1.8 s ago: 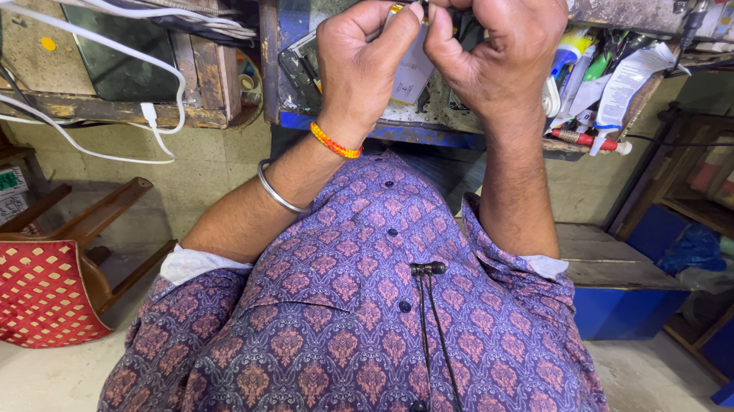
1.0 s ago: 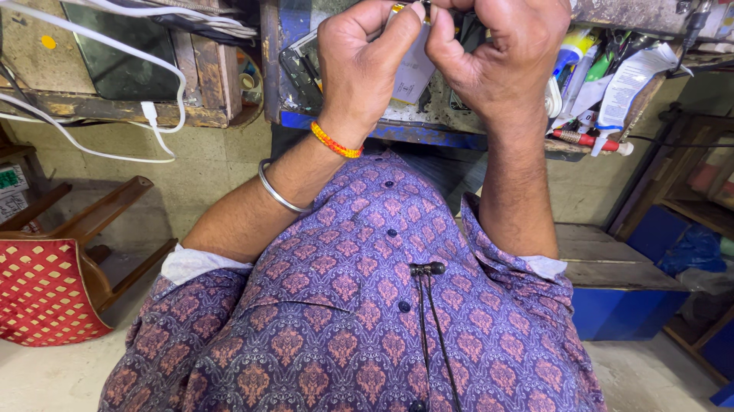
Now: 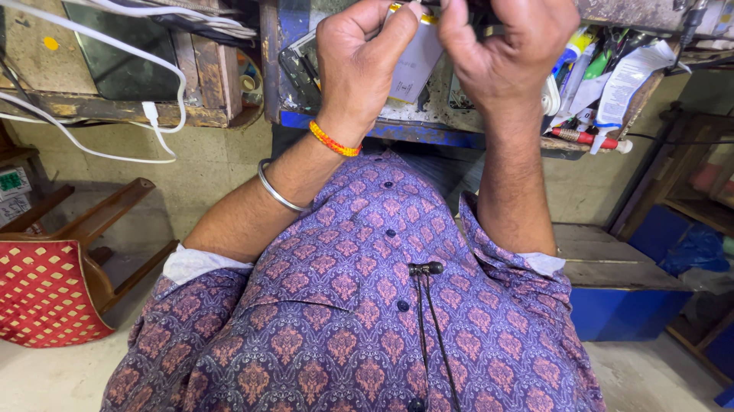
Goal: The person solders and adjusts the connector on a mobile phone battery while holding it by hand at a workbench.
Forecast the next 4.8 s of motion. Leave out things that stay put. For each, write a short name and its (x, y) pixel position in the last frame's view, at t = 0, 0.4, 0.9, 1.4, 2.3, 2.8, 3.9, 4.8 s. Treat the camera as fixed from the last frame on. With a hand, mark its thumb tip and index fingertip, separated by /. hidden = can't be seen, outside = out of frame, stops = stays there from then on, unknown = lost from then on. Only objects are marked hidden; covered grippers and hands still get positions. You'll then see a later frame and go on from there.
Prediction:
silver phone battery with yellow edges: (413, 57) (411, 73) (409, 78) (340, 86) (359, 104) (359, 105) (384, 96) (387, 91)
green-handled soldering iron: hidden hidden hidden hidden hidden hidden (691, 46) (671, 39)
thin metal tweezers: hidden hidden hidden (405, 63) (434, 40) hidden hidden hidden
left hand: (409, 9)/(418, 25) (409, 26)/(423, 29) (410, 32)/(423, 34) (326, 44)/(337, 39) (352, 63)/(364, 58) (356, 66)/(367, 61) (380, 56)/(388, 52) (384, 49)/(392, 45)
right hand: (449, 5)/outside outside (525, 47)/(525, 33) (410, 81)/(429, 72) (448, 43)/(454, 31) (647, 24)/outside (730, 65)/(705, 34) (700, 69)/(685, 33)

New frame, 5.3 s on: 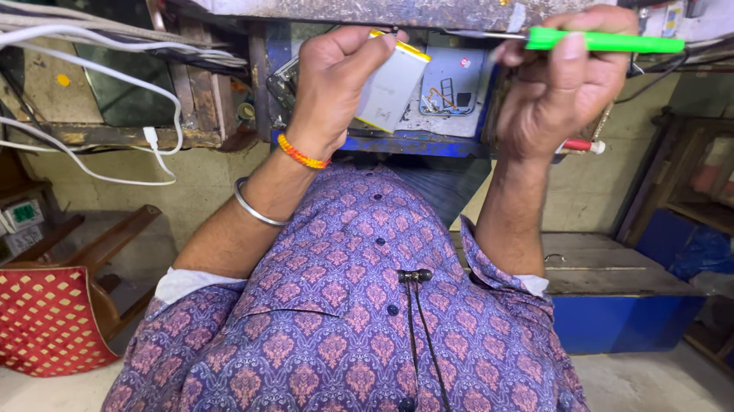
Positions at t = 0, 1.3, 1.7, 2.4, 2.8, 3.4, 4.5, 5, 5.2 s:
green-handled soldering iron: (579, 41) (520, 48) (518, 48) stops
left hand: (387, 40)/(402, 37) (392, 37)/(400, 44) (391, 36)/(399, 45) (389, 37)/(399, 39) (389, 37)/(398, 39) (389, 36)/(399, 35) (387, 36)/(396, 51) (386, 38)/(399, 41) (386, 38)/(399, 43)
right hand: (585, 39)/(578, 29) (485, 37)/(511, 26) (485, 41)/(508, 28) (482, 41)/(506, 28) (483, 41)/(507, 28) (484, 39)/(508, 29) (482, 42)/(508, 30) stops

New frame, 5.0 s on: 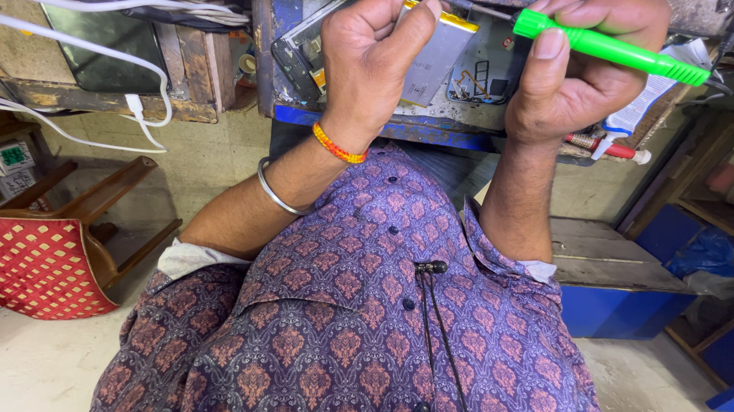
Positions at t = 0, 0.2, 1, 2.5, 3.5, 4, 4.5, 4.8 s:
silver phone battery with yellow edges: (435, 55) (435, 55) (434, 54) (434, 56) (434, 57) (430, 58) (408, 101) (401, 108)
green-handled soldering iron: (588, 42) (588, 42) (587, 42) (592, 44) (588, 46) (626, 41) outside outside
left hand: (428, 8)/(443, 12) (429, 9)/(443, 15) (427, 7)/(439, 23) (428, 5)/(433, 34) (428, 7)/(428, 39) (426, 7)/(426, 41) (412, 64)/(424, 62) (405, 73)/(416, 71)
right hand: (550, 30)/(583, 15) (548, 29)/(583, 16) (547, 29)/(580, 17) (552, 30)/(578, 16) (550, 30)/(573, 20) (594, 37)/(619, 21) outside outside

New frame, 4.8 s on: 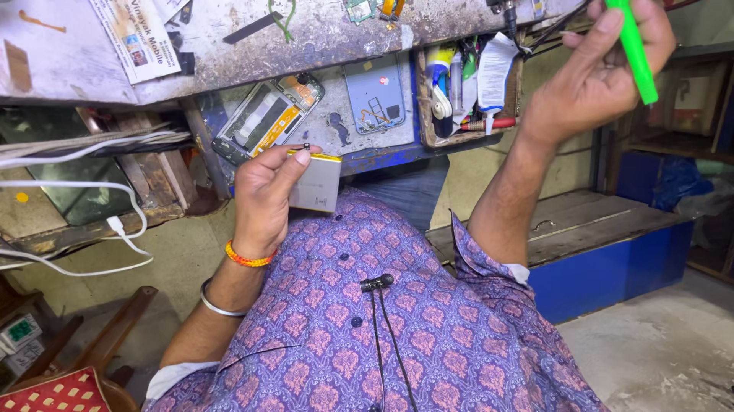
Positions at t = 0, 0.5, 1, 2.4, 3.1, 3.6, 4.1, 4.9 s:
silver phone battery with yellow edges: (313, 182) (313, 189) (316, 192) (353, 156) (368, 167) (366, 187) (365, 183) (358, 181)
green-handled soldering iron: (628, 37) (612, 19) hidden hidden hidden hidden hidden hidden
left hand: (304, 157)/(315, 152) (306, 163)/(317, 157) (307, 167)/(319, 162) (332, 151)/(329, 134) (301, 170)/(333, 161) (325, 186)/(331, 149) (318, 173)/(327, 149) (327, 164)/(326, 139)
right hand: (615, 19)/(631, 3) outside (601, 20)/(562, 66) (371, 178)/(367, 169) (390, 164)/(392, 150) (376, 192)/(395, 187) (374, 184)/(391, 188) (373, 183)/(385, 189)

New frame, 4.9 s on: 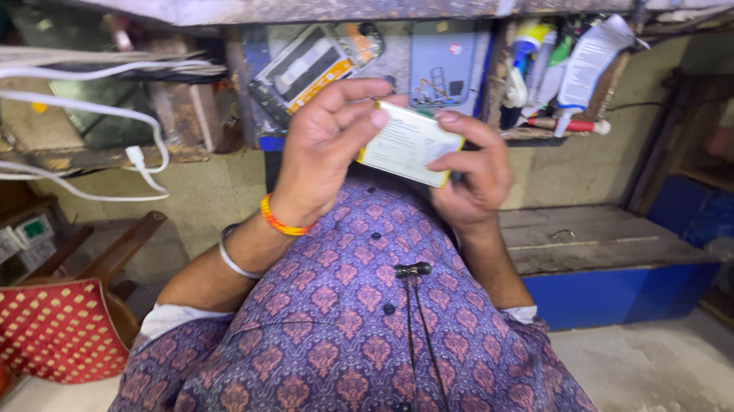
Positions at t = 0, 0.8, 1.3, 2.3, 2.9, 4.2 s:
silver phone battery with yellow edges: (409, 144) (350, 163) (363, 195) (374, 146) (373, 159) (358, 206)
white folding magnifier loupe: (514, 90) (514, 90) (514, 90) (577, 112) (489, 215) (507, 303)
left hand: (380, 118)/(384, 88) (352, 133)/(346, 107) (376, 178)/(390, 171) (405, 117)/(410, 103) (432, 148)/(440, 128) (430, 215)/(439, 196)
right hand: (423, 150)/(438, 159) (548, 101)/(558, 90) (590, 83)/(609, 63) (587, 131)/(602, 101) (470, 237)/(588, 181) (595, 278)/(508, 210)

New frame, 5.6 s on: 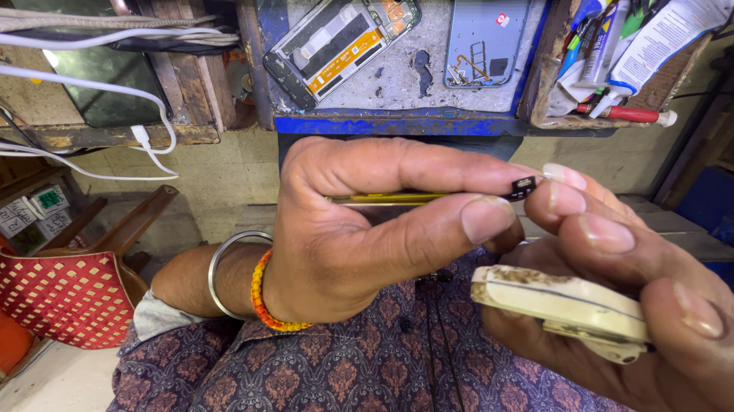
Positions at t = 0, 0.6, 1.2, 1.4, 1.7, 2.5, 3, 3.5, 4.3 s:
silver phone battery with yellow edges: (396, 204) (403, 210) (391, 230) (395, 236) (404, 219) (339, 178) (361, 172) (405, 86) (401, 75)
white folding magnifier loupe: (562, 309) (565, 316) (576, 313) (597, 309) (552, 275) (636, 9) stops
left hand: (487, 217)/(495, 195) (474, 220)/(495, 199) (464, 220)/(491, 207) (468, 225)/(502, 209) (451, 200)/(475, 187) (310, 137)/(328, 104) (321, 171)/(326, 126) (307, 140)/(305, 118) outside
right hand: (657, 279)/(554, 204) (665, 302)/(578, 249) (620, 232)/(555, 211) (591, 199)/(534, 228) (483, 276)/(512, 222) (349, 223)/(357, 189) (396, 160)/(379, 150) (437, 106)/(408, 79) (519, 156)/(524, 143)

